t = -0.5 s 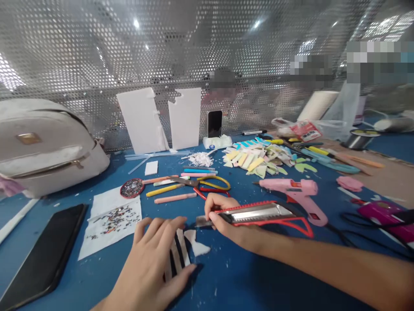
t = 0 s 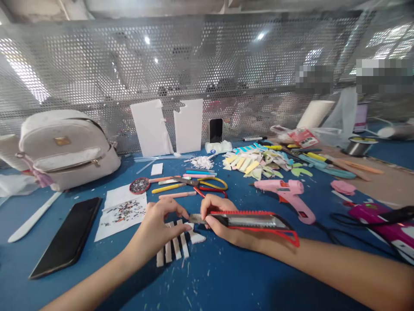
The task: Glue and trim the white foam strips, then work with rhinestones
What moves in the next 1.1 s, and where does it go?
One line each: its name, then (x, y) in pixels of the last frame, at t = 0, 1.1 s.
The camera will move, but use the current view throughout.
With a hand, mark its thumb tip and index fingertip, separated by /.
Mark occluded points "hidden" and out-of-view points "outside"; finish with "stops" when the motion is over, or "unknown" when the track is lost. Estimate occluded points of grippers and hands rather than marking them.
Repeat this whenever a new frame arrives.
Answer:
red and black utility knife: (246, 222) (247, 233)
right hand: (204, 218)/(205, 220) (207, 227)/(206, 228)

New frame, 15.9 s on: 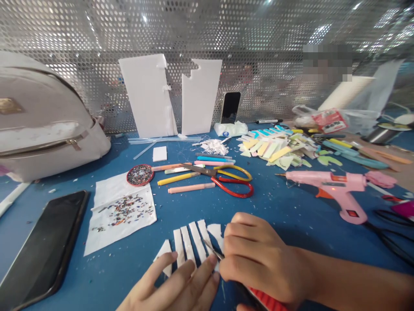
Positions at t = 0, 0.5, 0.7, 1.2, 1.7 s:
red and black utility knife: (256, 294) (255, 294) (255, 294) (253, 296) (284, 301)
right hand: (247, 285)/(230, 276) (245, 287)/(228, 275) (240, 299)/(229, 277) (232, 302)/(223, 278) (236, 275)/(228, 265)

